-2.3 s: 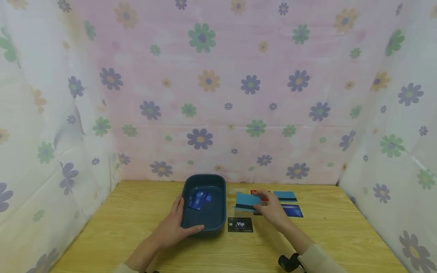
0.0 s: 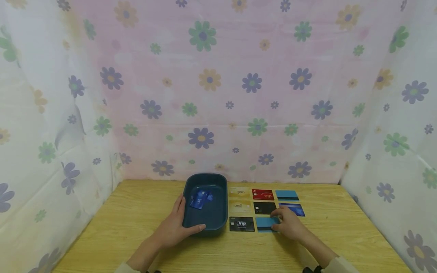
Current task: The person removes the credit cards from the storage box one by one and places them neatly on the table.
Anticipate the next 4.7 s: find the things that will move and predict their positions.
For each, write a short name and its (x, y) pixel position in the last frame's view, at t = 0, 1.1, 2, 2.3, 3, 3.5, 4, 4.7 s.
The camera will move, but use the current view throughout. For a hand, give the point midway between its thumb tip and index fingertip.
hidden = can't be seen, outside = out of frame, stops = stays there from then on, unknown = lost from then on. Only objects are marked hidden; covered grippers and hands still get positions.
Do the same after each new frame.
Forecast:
right hand: (266, 223) (252, 214) (222, 205) (215, 202) (198, 197) (196, 195) (196, 198) (199, 200)

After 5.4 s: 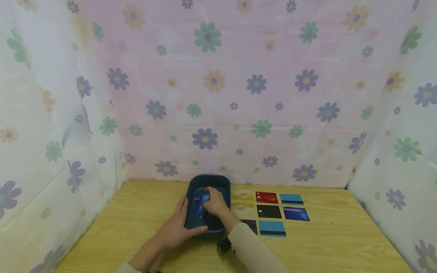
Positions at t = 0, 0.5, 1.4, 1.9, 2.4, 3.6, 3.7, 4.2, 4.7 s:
blue VIP card: (201, 204) (203, 201) (215, 204) (224, 205) (231, 205) (273, 221) (279, 222) (296, 225) (301, 228)
right hand: (200, 198) (200, 193) (212, 195) (222, 195) (231, 199) (275, 216) (279, 216) (296, 220) (301, 223)

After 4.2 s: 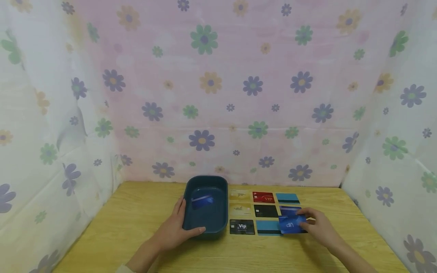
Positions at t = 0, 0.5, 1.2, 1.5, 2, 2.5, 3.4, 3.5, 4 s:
right hand: (293, 219) (297, 222) (295, 225) (295, 225) (293, 222) (271, 213) (239, 208) (235, 208) (221, 205)

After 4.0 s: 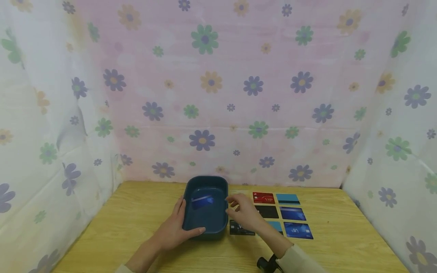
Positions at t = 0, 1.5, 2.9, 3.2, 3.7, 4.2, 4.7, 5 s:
right hand: (221, 205) (202, 193) (200, 205) (199, 206) (200, 204) (200, 197) (201, 192) (204, 193)

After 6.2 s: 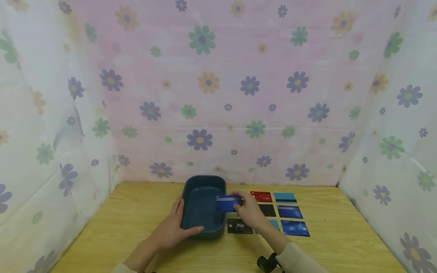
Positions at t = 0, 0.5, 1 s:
dark blue card with pale stripe: (229, 203) (243, 220) (243, 244)
right hand: (227, 200) (243, 216) (241, 242)

